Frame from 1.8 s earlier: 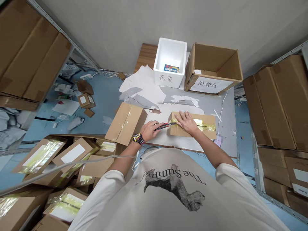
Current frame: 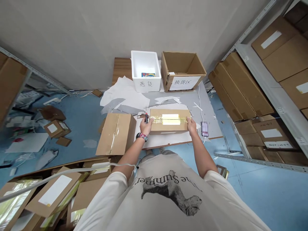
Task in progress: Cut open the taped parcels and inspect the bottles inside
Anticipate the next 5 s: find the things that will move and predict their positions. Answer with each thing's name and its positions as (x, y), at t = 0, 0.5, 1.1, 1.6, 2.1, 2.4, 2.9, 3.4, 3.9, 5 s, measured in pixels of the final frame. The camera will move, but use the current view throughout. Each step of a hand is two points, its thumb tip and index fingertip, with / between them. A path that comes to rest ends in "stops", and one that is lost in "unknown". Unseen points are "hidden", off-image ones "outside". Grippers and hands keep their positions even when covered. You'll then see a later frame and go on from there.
yellow-taped cardboard parcel: (170, 121) (172, 113) (167, 117) (168, 114) (169, 118) (171, 125) (179, 119) (176, 120) stops
red and black utility knife: (146, 117) (150, 114) (143, 126) (149, 120) (146, 126) (144, 130) (159, 115) (177, 116) hidden (167, 116)
left hand: (152, 119)/(150, 118) (155, 115)/(152, 114) (151, 127)/(149, 127) (157, 121)/(152, 120) unknown
right hand: (188, 117)/(186, 120) (189, 114)/(187, 110) (189, 126)/(184, 124) (182, 123)/(181, 120) (182, 129)/(182, 125) (188, 127)/(186, 126) (179, 117)/(175, 114) (179, 116)/(176, 112) unknown

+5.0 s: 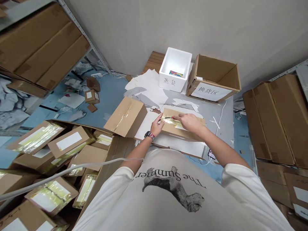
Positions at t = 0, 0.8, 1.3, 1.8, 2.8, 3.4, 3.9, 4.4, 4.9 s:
red and black utility knife: (176, 118) (201, 128) (213, 132) (214, 133) (210, 133) (209, 135) (210, 134) (214, 131) (214, 127)
left hand: (164, 121)/(163, 113) (164, 121)/(163, 112) (163, 119)/(162, 114) (163, 119)/(162, 114) (189, 126)/(193, 116) (192, 124)/(194, 116) stops
right hand: (182, 121)/(173, 117) (205, 132)/(196, 126) (221, 137)/(209, 130) (223, 140)/(211, 131) (214, 137)/(207, 129) (211, 138)/(207, 131) (209, 138)/(207, 130) (213, 133)/(211, 127) (214, 128)/(212, 124)

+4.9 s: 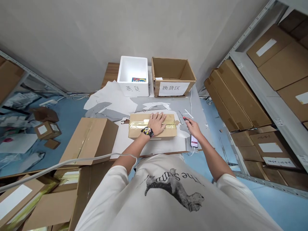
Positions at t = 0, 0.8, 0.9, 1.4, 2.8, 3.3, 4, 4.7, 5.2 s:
red and black utility knife: (186, 120) (182, 118) (185, 122) (186, 125) (183, 123) (185, 124) (186, 124) (184, 125) (191, 125)
left hand: (165, 124)/(167, 116) (171, 138)/(171, 126) (171, 137)/(171, 126) (170, 138)/(170, 126) (169, 138)/(169, 127) (174, 138)/(172, 126) (175, 138)/(171, 128) (175, 137)/(171, 128) (177, 136)/(174, 125)
right hand: (186, 121)/(184, 118) (180, 121)/(179, 119) (183, 126)/(182, 125) (184, 128)/(183, 129) (184, 127)/(182, 129) (185, 128)/(185, 129) (187, 128)/(188, 129) (184, 128)/(186, 130) (191, 127)/(190, 130)

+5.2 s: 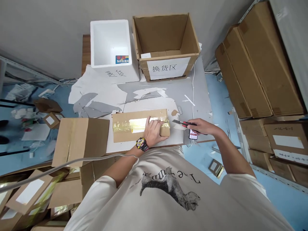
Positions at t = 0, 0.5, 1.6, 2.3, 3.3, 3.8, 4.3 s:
yellow-taped cardboard parcel: (141, 125) (137, 129) (157, 124) (155, 126) (155, 125) (157, 123) (157, 122)
red and black utility knife: (186, 123) (143, 125) (127, 138) (120, 136) (107, 140) (118, 140) (125, 129)
left hand: (169, 136)/(165, 122) (144, 133)/(141, 117) (123, 134)/(131, 132) (118, 138)/(125, 132) (103, 140)/(108, 131) (118, 144)/(120, 135) (123, 135)/(128, 127)
right hand: (185, 127)/(185, 128) (145, 131)/(143, 121) (146, 137)/(144, 123) (142, 140)/(140, 126) (141, 124)/(138, 114) stops

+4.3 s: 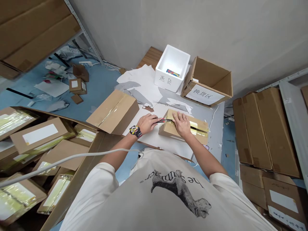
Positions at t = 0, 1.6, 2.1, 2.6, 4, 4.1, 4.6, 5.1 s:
yellow-taped cardboard parcel: (184, 128) (182, 129) (179, 129) (177, 130) (179, 127) (179, 129) (177, 131) (180, 119)
right hand: (172, 122)/(172, 114) (207, 129)/(202, 130) unknown

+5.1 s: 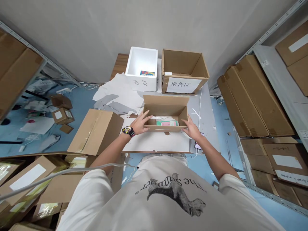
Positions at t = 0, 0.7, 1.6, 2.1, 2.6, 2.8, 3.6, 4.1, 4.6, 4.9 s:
yellow-taped cardboard parcel: (166, 117) (166, 109) (165, 106) (164, 109) stops
small green and pink product box: (167, 123) (164, 118) (170, 103) (163, 124) (164, 136) (165, 135) (163, 135) stops
left hand: (149, 128)/(153, 116) (150, 124)/(152, 111) (152, 122)/(152, 108) (168, 133)/(160, 124) (162, 142)/(161, 130) (161, 141)/(162, 132) (163, 139)/(162, 132) (163, 141)/(163, 133) (161, 142)/(163, 133) (161, 143)/(162, 135)
right hand: (182, 129)/(181, 120) (168, 122)/(166, 116) (178, 111)/(177, 101) (164, 133)/(170, 123) (162, 141)/(162, 135) (165, 141)/(164, 136) (162, 137)/(162, 129) (170, 133)/(168, 134) (169, 138)/(167, 136) (165, 141)/(166, 133)

